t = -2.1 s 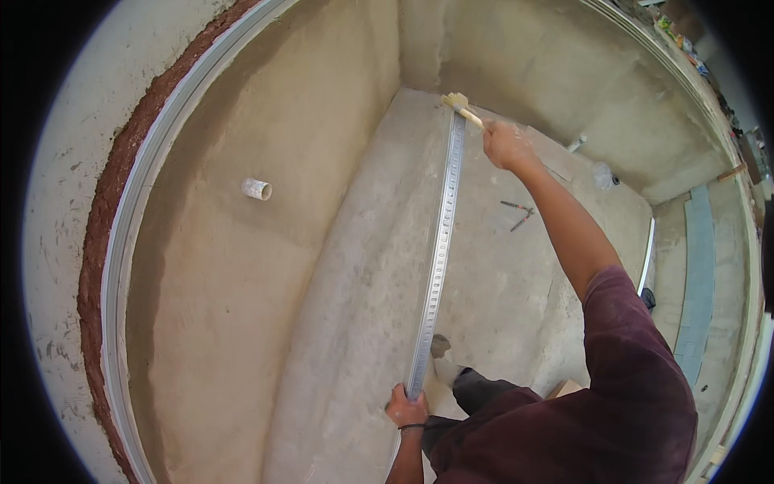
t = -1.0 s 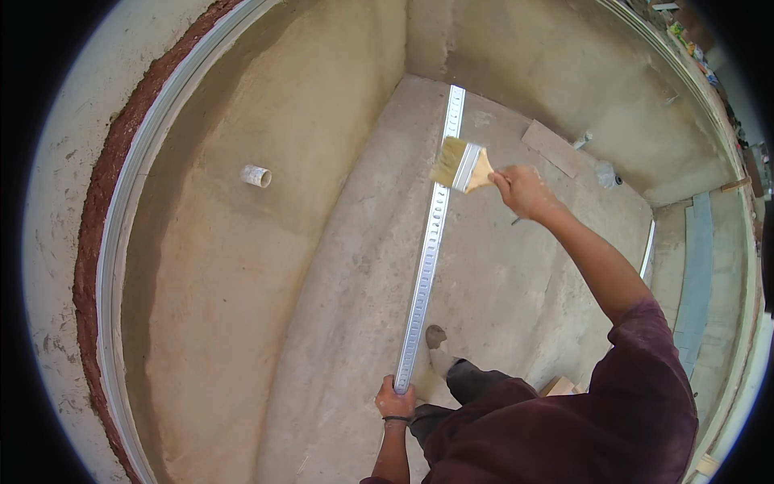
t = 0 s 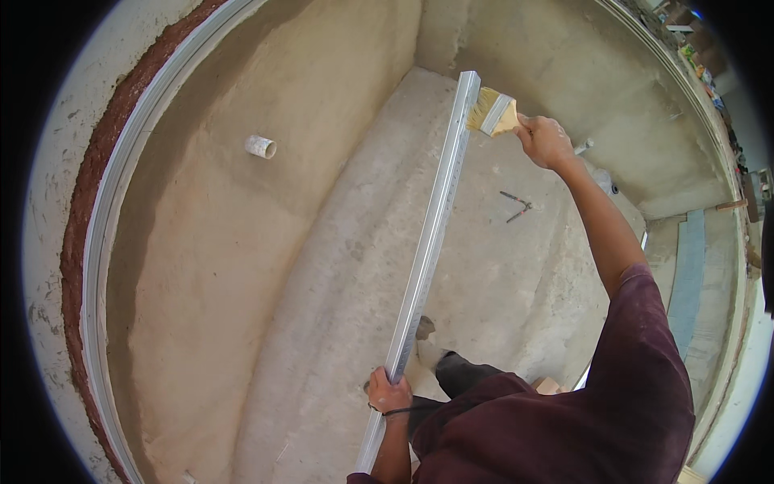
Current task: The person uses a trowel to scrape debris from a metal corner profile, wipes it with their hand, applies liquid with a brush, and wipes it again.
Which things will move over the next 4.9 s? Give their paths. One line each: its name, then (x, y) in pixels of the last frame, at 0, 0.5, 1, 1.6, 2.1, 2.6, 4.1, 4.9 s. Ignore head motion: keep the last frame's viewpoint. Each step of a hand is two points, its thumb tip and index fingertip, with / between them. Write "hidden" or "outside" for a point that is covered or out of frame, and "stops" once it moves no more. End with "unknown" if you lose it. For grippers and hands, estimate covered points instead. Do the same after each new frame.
long perforated metal corner profile: (415, 298) (411, 293) (410, 290) (414, 286) (407, 282) (367, 278) (259, 356) (332, 286)
wide wooden-handled paintbrush: (496, 114) (446, 154) (446, 150) (468, 92) (499, 92) (435, 197) (432, 481) (493, 375)
cement-stained plastic bucket: hidden hidden hidden hidden hidden hidden (436, 481) (487, 373)
left hand: (396, 376)/(383, 370) (395, 376)/(384, 373) (399, 371)/(389, 370) (396, 366)/(388, 366) (391, 369)/(378, 368) (374, 359)/(358, 359) (294, 283)/(287, 289) (341, 318)/(333, 312)
right hand: (513, 147)/(511, 133) (504, 185)/(482, 167) (504, 156)/(492, 144) (504, 130)/(494, 122) (510, 127)/(514, 135) (419, 220)/(416, 228) outside (488, 391)/(487, 392)

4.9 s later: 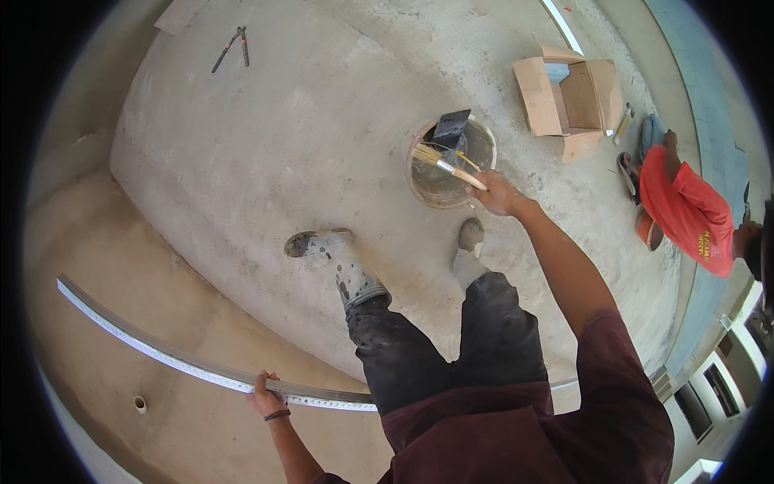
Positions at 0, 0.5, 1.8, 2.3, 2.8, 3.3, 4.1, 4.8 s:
long perforated metal corner profile: (224, 379) (227, 380) (217, 312) (193, 306) (194, 333) (184, 343) (169, 331) (159, 335)
wide wooden-handled paintbrush: (447, 167) (421, 186) (117, 341) (76, 327) hidden (92, 341) hidden hidden
cement-stained plastic bucket: (451, 162) (429, 147) hidden hidden hidden hidden hidden hidden
left hand: (261, 373)/(258, 373) (266, 375)/(263, 376) (273, 356)/(280, 358) (249, 353)/(257, 353) (230, 364)/(238, 360) (226, 376)/(234, 380) (233, 384)/(238, 393) (235, 392)/(236, 406)
right hand: (469, 190)/(473, 189) (445, 197)/(455, 190) (114, 328)/(107, 324) (72, 309)/(71, 314) (49, 319)/(54, 316) (61, 318)/(67, 315) unknown

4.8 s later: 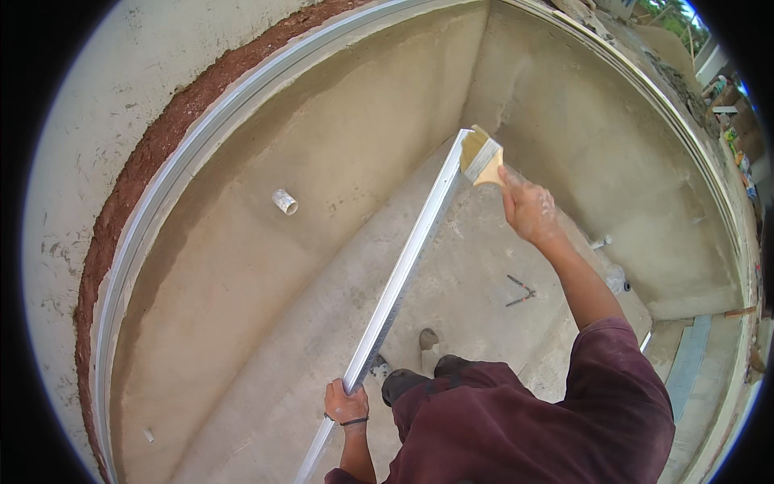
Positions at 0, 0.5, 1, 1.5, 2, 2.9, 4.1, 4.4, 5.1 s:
long perforated metal corner profile: (383, 315) (381, 316) (390, 328) (392, 328) (392, 323) (397, 308) (407, 315) (409, 315) (388, 334)
wide wooden-handled paintbrush: (483, 160) (440, 229) (492, 146) (489, 149) (453, 224) (450, 234) (482, 200) (469, 240) (417, 301)
left hand: (354, 384)/(345, 386) (354, 387)/(346, 388) (367, 382)/(358, 382) (369, 373)/(363, 374) (372, 372)/(363, 373) (378, 368)/(367, 366) (385, 365)/(377, 361) (387, 367)/(377, 355) (380, 365)/(371, 362)
right hand: (499, 224)/(491, 203) (485, 236)/(473, 217) (515, 180)/(498, 163) (508, 183)/(499, 168) (494, 228)/(478, 214) (489, 249)/(476, 235) (506, 228)/(500, 213) (501, 239)/(496, 225) (459, 297)/(453, 280)

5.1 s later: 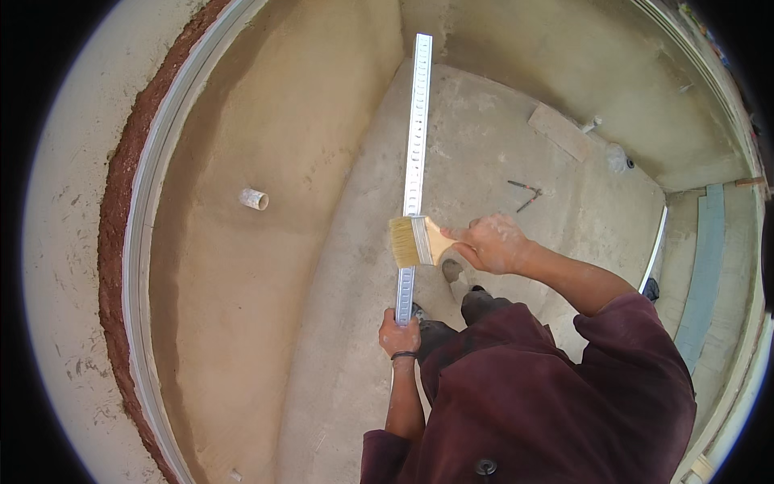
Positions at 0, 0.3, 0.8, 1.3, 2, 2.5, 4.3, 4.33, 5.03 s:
long perforated metal corner profile: (406, 281) (386, 275) (367, 294) (331, 283) (351, 272) (382, 264) (373, 288) (370, 281) (377, 291)
wide wooden-handled paintbrush: (422, 241) (396, 243) (373, 282) (520, 344) (489, 361) (400, 311) (378, 238) (374, 199) (415, 162)
left hand: (410, 316)/(400, 316) (395, 315)/(386, 315) (379, 313)/(370, 310) (348, 299)/(335, 293) (357, 292)/(358, 292) (393, 318)/(385, 312) (391, 333)/(382, 320) (391, 333)/(381, 319) (393, 337)/(373, 328)
right hand: (465, 223)/(453, 206) (438, 254)/(431, 234) (407, 272)/(405, 250) (508, 364)/(511, 361) (493, 368)/(491, 369) (436, 334)/(429, 311) (432, 312)/(402, 302) (430, 316)/(401, 305) (456, 193)/(442, 174)

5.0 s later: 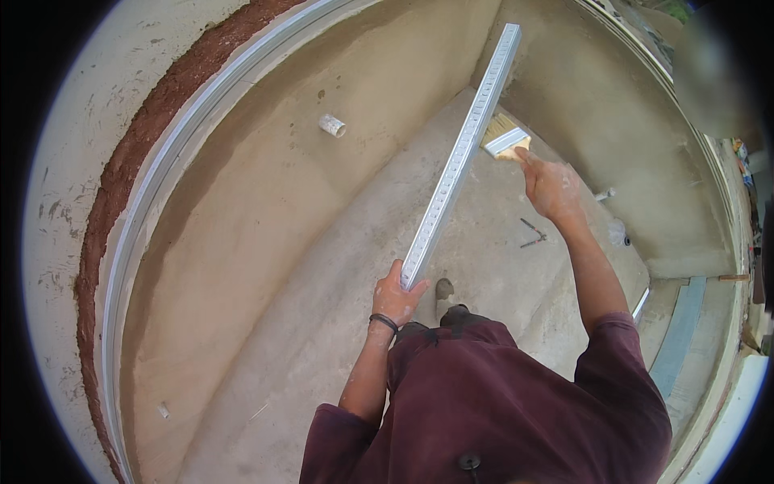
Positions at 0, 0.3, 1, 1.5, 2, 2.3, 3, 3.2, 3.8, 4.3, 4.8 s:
long perforated metal corner profile: (426, 236) (407, 245) (423, 219) (403, 260) (400, 281) (393, 294) (397, 289) (399, 307) stops
wide wooden-handled paintbrush: (505, 139) (455, 214) (423, 255) (466, 171) (431, 261) (427, 280) (401, 344) (435, 296) (410, 347) (460, 269) (427, 319)
left hand: (425, 283)/(408, 270) (409, 274)/(391, 268) (408, 276)/(390, 268) (404, 283)/(391, 266) (414, 301)/(400, 271) (362, 270)/(400, 268) (357, 265)/(403, 269) (363, 268)/(412, 270) (370, 268)/(412, 271) (363, 265)/(415, 278) (385, 271)/(414, 278)
right hand: (528, 168)/(518, 155) (496, 238)/(485, 218) (477, 243)/(457, 225) (496, 205)/(481, 180) (460, 281)/(463, 276) (450, 300)/(449, 295) (424, 362)/(425, 352) (442, 338)/(443, 330) (433, 367)/(433, 362) (465, 314)/(466, 309) (441, 348)/(445, 345)

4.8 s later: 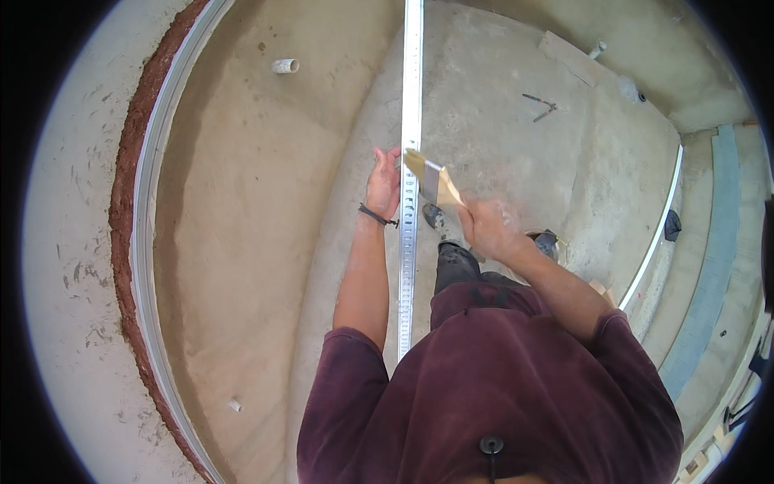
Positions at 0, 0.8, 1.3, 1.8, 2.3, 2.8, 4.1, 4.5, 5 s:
long perforated metal corner profile: (410, 188) (412, 205) (433, 186) (423, 212) (384, 198) (381, 232) (376, 239) (389, 265) (384, 263)
wide wooden-handled paintbrush: (433, 180) (445, 182) (445, 229) (440, 253) (525, 262) (532, 263) (512, 274) stops
left hand: (372, 148)/(409, 151) (403, 249)/(413, 240) (442, 261)/(429, 252) (437, 268)/(431, 257) (413, 268)/(408, 264) (396, 253)/(394, 251) (388, 251)/(385, 249) (390, 248)/(380, 244) (388, 250)/(377, 245)
right hand: (460, 207)/(465, 205) (424, 207)/(417, 206) (468, 250)/(476, 265) (459, 262)/(466, 264) (520, 272)/(519, 282) (531, 278)/(534, 279) (467, 276)/(468, 275) (450, 266)/(451, 265) (453, 271)/(454, 269)

